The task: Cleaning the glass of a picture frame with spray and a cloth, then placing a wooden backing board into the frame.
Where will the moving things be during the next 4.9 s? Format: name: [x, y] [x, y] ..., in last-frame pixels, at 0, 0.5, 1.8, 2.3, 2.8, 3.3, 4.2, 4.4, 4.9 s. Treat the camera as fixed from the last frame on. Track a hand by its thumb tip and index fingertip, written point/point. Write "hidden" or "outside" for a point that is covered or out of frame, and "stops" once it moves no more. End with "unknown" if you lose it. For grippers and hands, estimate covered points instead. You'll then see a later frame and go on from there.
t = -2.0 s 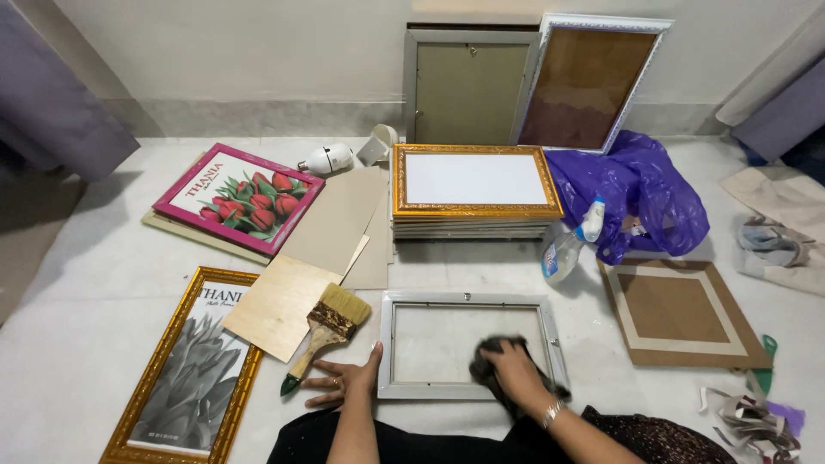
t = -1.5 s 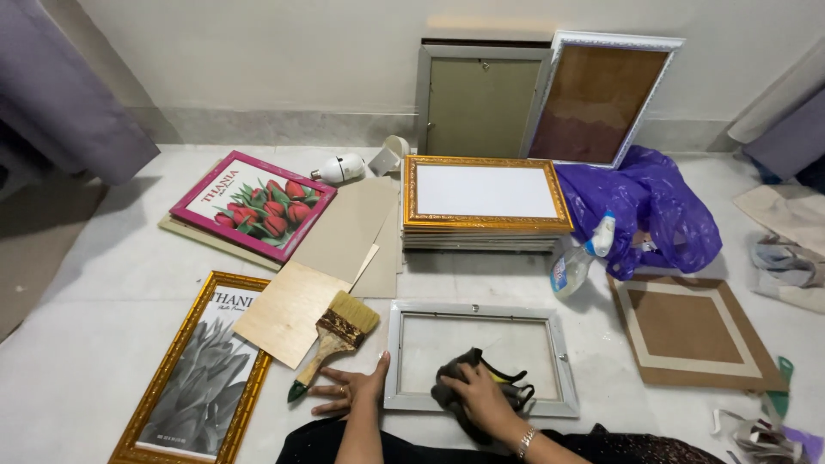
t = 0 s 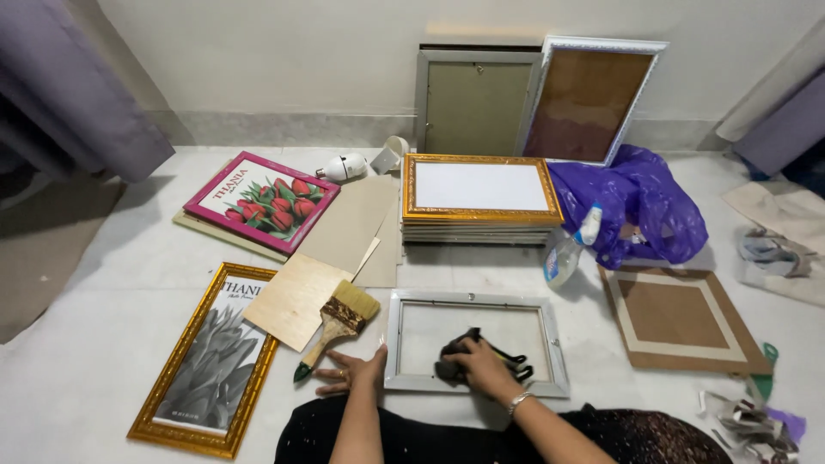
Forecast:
dark grey and yellow cleaning cloth: [474, 361] [486, 364] [407, 370] [413, 332] [419, 370] [433, 344] [417, 339] [448, 347] [455, 337]
left hand: [382, 345]/[326, 355] [379, 344]/[368, 335] [413, 368]/[413, 366] [421, 328]/[423, 310] [430, 372]/[428, 349] [446, 336]/[430, 314] [434, 337]/[432, 309] [461, 340]/[455, 319] [466, 342]/[462, 312]
right hand: [468, 368]/[446, 358] [479, 360]/[471, 345] [524, 358]/[516, 357] [526, 349]/[523, 347] [529, 343]/[527, 339] [532, 337]/[527, 334] [543, 327]/[535, 325] stops

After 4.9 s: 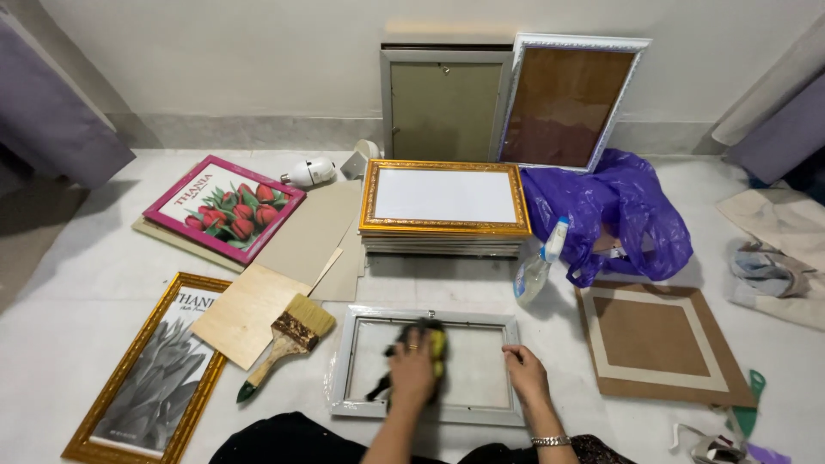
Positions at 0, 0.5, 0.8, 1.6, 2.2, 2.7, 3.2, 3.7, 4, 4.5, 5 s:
dark grey and yellow cleaning cloth: [416, 358] [437, 375] [464, 377] [417, 384] [473, 404] [397, 376] [445, 381] [389, 369] [464, 387] [376, 355] [382, 358]
left hand: [427, 363]/[425, 331] [449, 371]/[444, 344] [478, 374]/[480, 360] [427, 379]/[424, 365] [502, 392]/[496, 388] [398, 367]/[403, 352] [467, 388]/[475, 369] [399, 377]/[408, 359] [490, 387]/[501, 377] [382, 355]/[382, 336] [393, 361]/[390, 336]

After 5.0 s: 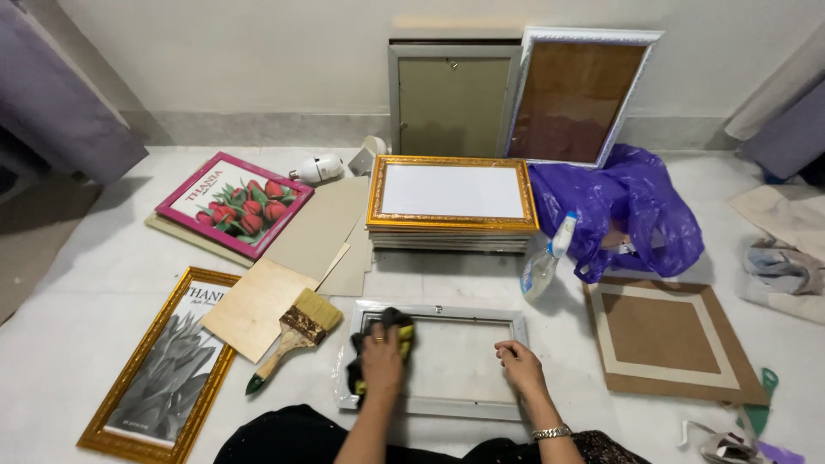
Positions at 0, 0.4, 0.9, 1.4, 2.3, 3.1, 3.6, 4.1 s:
dark grey and yellow cleaning cloth: [384, 351] [380, 375] [375, 359] [373, 343] [341, 304] [474, 378] [422, 377] [387, 358]
left hand: [395, 354]/[392, 329] [390, 368]/[385, 349] [385, 350]/[376, 329] [381, 336]/[373, 316] [342, 302]/[331, 282] [416, 369]/[411, 354] [357, 390]/[351, 373] [372, 427]/[347, 354]
right hand: [504, 352]/[494, 350] [501, 351]/[492, 348] [499, 351]/[490, 349] [499, 353]/[492, 350] [502, 355]/[493, 354] [440, 398]/[461, 355] [399, 381]/[401, 349] [369, 354]/[369, 330]

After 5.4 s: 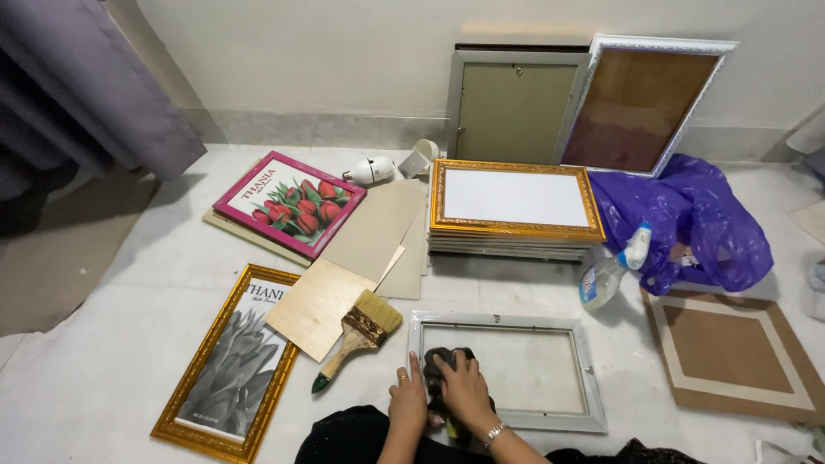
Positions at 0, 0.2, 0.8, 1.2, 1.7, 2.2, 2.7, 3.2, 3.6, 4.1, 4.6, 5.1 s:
dark grey and yellow cleaning cloth: [451, 383] [445, 355] [565, 375] [507, 370] [460, 371] [548, 379] [452, 354] [456, 369] [457, 376] [513, 384] [610, 395] [556, 393]
left hand: [417, 401]/[411, 354] [434, 426]/[409, 355] [431, 424]/[410, 351] [434, 422]/[408, 351] [419, 394]/[408, 352] [432, 421]/[407, 350] [432, 422]/[408, 350] [437, 419]/[412, 349] stops
right hand: [444, 381]/[437, 355] [439, 351]/[428, 326] [562, 361]/[563, 338] [506, 350]/[519, 338] [451, 362]/[444, 338] [548, 351]/[560, 354] [446, 351]/[430, 339] [443, 367]/[430, 363] [446, 378]/[433, 373] [500, 394]/[490, 395] [597, 406]/[580, 399] [557, 382]/[557, 367]

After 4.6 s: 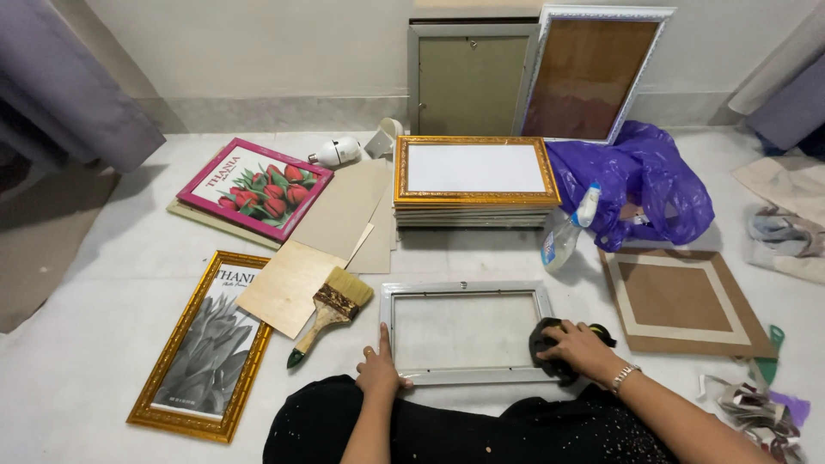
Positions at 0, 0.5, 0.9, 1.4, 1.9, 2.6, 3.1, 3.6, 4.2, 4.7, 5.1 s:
dark grey and yellow cleaning cloth: [565, 348] [517, 351] [521, 322] [503, 339] [477, 371] [458, 337] [442, 331] [431, 362] [419, 319] [450, 357] [530, 343]
left hand: [408, 386]/[382, 322] [407, 385]/[381, 321] [409, 386]/[380, 322] [408, 386]/[379, 322] [406, 385]/[381, 320] [407, 384]/[379, 321] [410, 382]/[380, 319] [403, 379]/[382, 320] [409, 382]/[381, 318] [396, 371]/[384, 320] [410, 381]/[381, 318]
right hand: [554, 359]/[539, 355] [517, 341]/[517, 328] [520, 310]/[513, 297] [495, 330]/[482, 320] [475, 367]/[456, 356] [446, 324]/[437, 309] [438, 319]/[420, 309] [423, 360]/[405, 354] [413, 315]/[399, 303] [435, 351]/[423, 349] [519, 316]/[524, 316]

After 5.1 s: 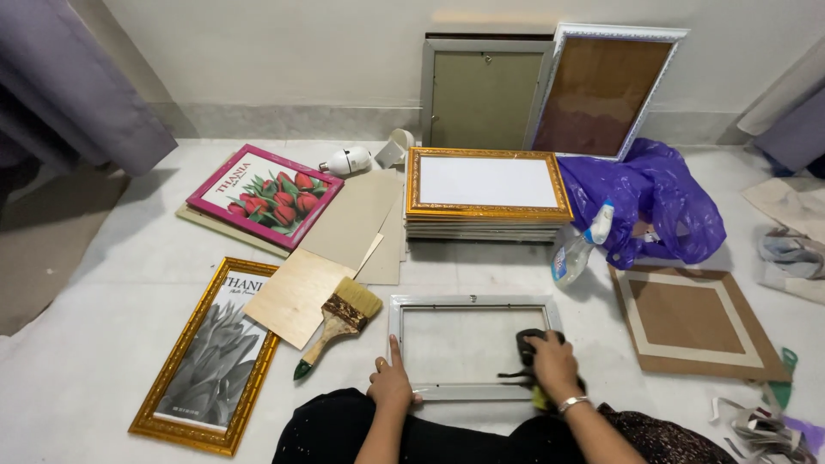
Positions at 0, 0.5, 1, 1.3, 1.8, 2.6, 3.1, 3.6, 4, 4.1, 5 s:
dark grey and yellow cleaning cloth: [541, 366] [440, 366] [566, 371] [547, 368] [436, 354] [443, 354] [432, 348] [534, 353] [467, 387] [462, 390] [485, 362]
right hand: [530, 338]/[535, 337] [429, 369]/[423, 371] [549, 379]/[541, 378] [533, 371]/[517, 371] [421, 354]/[410, 352] [435, 344]/[422, 329] [427, 331]/[424, 313] [534, 326]/[540, 321] [463, 377]/[455, 357] [465, 373]/[451, 360] [505, 373]/[512, 317]

